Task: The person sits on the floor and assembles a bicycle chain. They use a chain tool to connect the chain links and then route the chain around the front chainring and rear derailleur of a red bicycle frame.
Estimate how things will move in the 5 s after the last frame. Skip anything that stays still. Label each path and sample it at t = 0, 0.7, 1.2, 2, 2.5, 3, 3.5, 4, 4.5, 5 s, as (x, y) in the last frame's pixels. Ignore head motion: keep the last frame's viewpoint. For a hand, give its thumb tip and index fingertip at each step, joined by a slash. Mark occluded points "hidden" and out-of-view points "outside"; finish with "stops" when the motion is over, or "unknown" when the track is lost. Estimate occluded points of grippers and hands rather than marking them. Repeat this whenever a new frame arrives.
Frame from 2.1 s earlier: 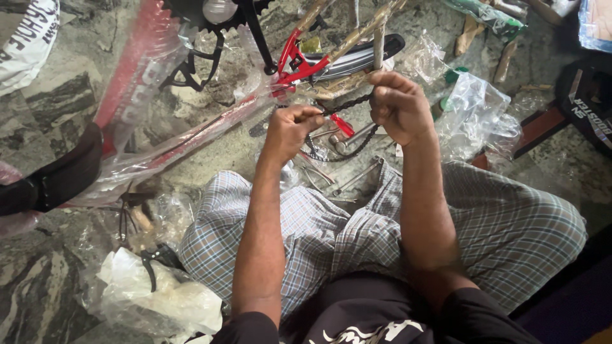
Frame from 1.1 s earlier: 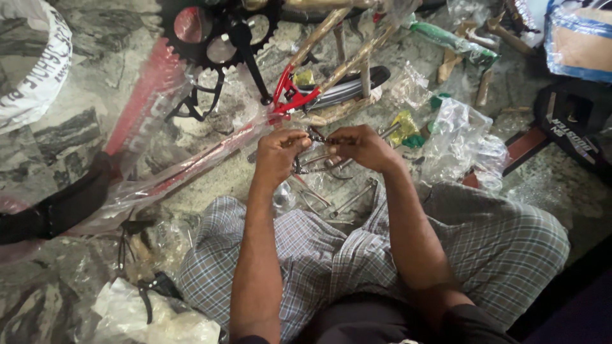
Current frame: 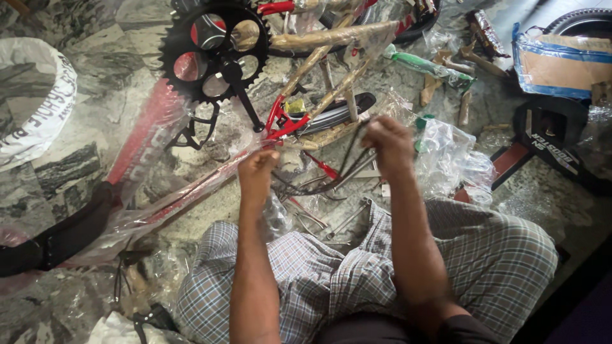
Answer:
bicycle chain: (330, 183) (358, 171) (371, 170) (324, 180) (299, 166) (295, 181) (297, 186) stops
left hand: (275, 156)/(276, 155) (241, 175)/(241, 174) (260, 182)/(262, 177) (301, 160)/(297, 146) (296, 160)/(296, 150) (279, 162)/(293, 158) (288, 164)/(297, 154) (295, 166)/(298, 156) (295, 164)/(298, 157) (298, 160)/(295, 153)
right hand: (371, 126)/(370, 125) (460, 110)/(455, 110) (471, 120)/(473, 108) (330, 149)/(327, 136) (308, 166)/(304, 151) (303, 166)/(297, 158) (310, 155)/(309, 148) (306, 156)/(306, 148) (306, 159)/(307, 148) (305, 160)/(299, 154)

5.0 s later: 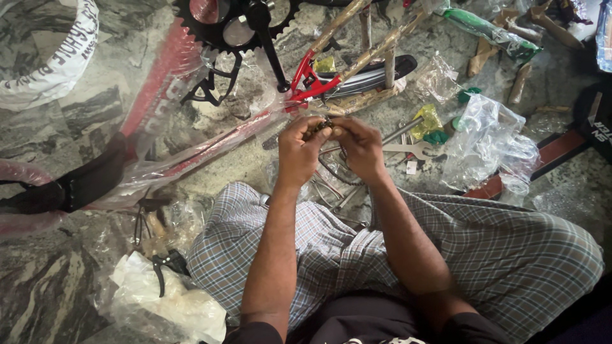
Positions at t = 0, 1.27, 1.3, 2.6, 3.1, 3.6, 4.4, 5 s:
bicycle chain: (325, 158) (325, 157) (325, 158) (319, 141) (322, 142) (320, 139) (322, 137) (319, 141)
left hand: (329, 131)/(326, 122) (316, 126)/(323, 117) (316, 125)/(323, 118) (318, 128)/(318, 122) (316, 134)/(318, 124) (316, 134)/(318, 124) (318, 135)/(321, 123) (311, 124)/(310, 117)
right hand: (335, 131)/(331, 123) (330, 131)/(325, 126) (330, 131)/(325, 126) (326, 135)/(322, 121) (326, 137)/(325, 126) (328, 139)/(329, 127) (329, 138)/(332, 130) (318, 161)/(316, 160)

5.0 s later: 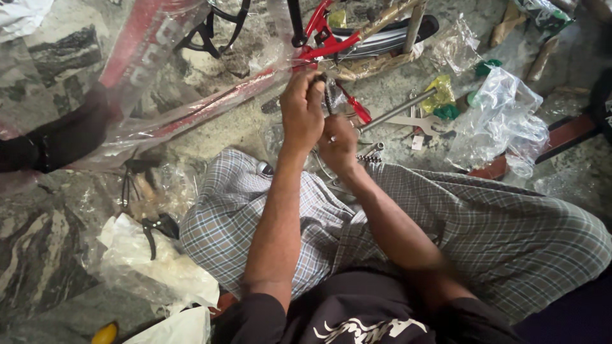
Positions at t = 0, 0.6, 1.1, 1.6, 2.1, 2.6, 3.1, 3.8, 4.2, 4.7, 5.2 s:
bicycle chain: (328, 103) (333, 132) (336, 134) (334, 129) (341, 137) (351, 132) (351, 130) (351, 134) stops
silver metal pliers: hidden hidden hidden (327, 165) (408, 123) (370, 144) (363, 144) (364, 143) (365, 143) (367, 143) (363, 139)
left hand: (322, 82)/(320, 74) (327, 87)/(328, 77) (338, 91)/(341, 78) (336, 82)/(339, 71) (346, 87)/(348, 73) (353, 96)/(357, 82) (354, 102)/(360, 87) (344, 105)/(362, 87) (347, 104)/(361, 88) (348, 105)/(362, 90) (353, 101)/(363, 87)
right hand: (322, 126)/(321, 124) (325, 174)/(326, 157) (330, 166)/(333, 159) (332, 172)/(338, 169) (382, 166)/(388, 160) (366, 175)/(362, 162) (375, 165)/(362, 146) (380, 163)/(363, 147) (381, 163)/(365, 148) (386, 155)/(366, 148) (389, 156)/(364, 146)

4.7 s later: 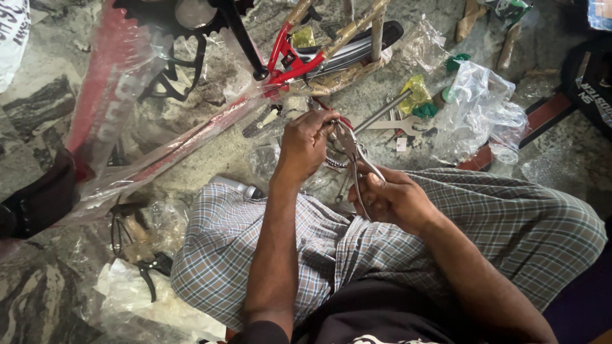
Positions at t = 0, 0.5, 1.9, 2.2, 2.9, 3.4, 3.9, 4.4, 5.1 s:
bicycle chain: (333, 159) (333, 159) (327, 162) (322, 152) (326, 137) (330, 127) (337, 139) (327, 138) (323, 142)
silver metal pliers: (355, 158) (350, 155) hidden (401, 117) stops
left hand: (327, 128)/(337, 113) (330, 125)/(337, 110) (314, 108)/(312, 99) (316, 116)/(313, 108) (318, 92)/(315, 86) (314, 91)/(314, 85) (319, 97)/(318, 90) (315, 94)/(313, 88) (313, 98)/(311, 91)
right hand: (371, 174)/(351, 167) (373, 175)/(348, 166) (375, 145)/(363, 150) (331, 130)/(332, 108) (326, 95)/(327, 83) (334, 86)/(337, 82) (327, 94)/(325, 82) (323, 95)/(323, 87) (321, 97)/(322, 92)

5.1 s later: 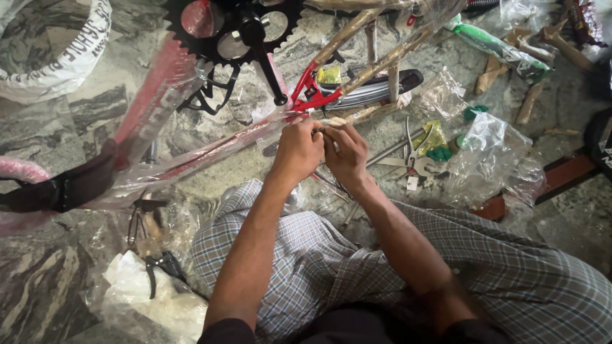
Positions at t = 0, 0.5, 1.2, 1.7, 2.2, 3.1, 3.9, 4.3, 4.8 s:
bicycle chain: (323, 174) (330, 170) (348, 193) (347, 192) (353, 175) (376, 124) (373, 122) stops
left hand: (319, 134)/(319, 127) (314, 136)/(314, 131) (333, 157)/(331, 152) (339, 156)/(338, 151) (347, 133)/(345, 130) outside/(387, 4) (394, 13)/(387, 18) (399, 13)/(384, 10) (398, 12)/(387, 15)
right hand: (327, 134)/(327, 130) (349, 120)/(349, 120) (363, 92)/(354, 73) (376, 97)/(374, 77) (357, 107)/(352, 111) (379, 45)/(371, 43) (380, 36)/(369, 30) stops

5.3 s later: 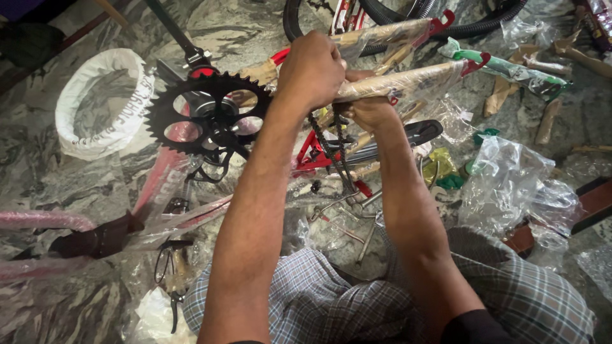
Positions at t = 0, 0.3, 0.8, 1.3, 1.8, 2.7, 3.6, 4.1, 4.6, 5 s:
bicycle chain: (335, 156) (335, 156) (330, 162) (331, 107) (320, 115) (312, 122) (316, 119) (330, 119) (302, 126) (305, 125)
left hand: (341, 66)/(335, 69) (344, 64)/(340, 67) (325, 83)/(316, 86) (281, 159)/(281, 146) (278, 171)/(278, 158) (280, 178)/(278, 160) (287, 164)/(285, 155) (282, 164)/(279, 157) (274, 166)/(273, 158) (283, 168)/(284, 161)
right hand: (336, 77)/(333, 86) (340, 83)/(335, 81) (355, 123)/(345, 131) (332, 185)/(331, 182) (330, 154)/(326, 147) (308, 168)/(309, 160) (311, 166)/(309, 158) (316, 205)/(308, 196) (311, 163)/(308, 153) (310, 164)/(304, 157)

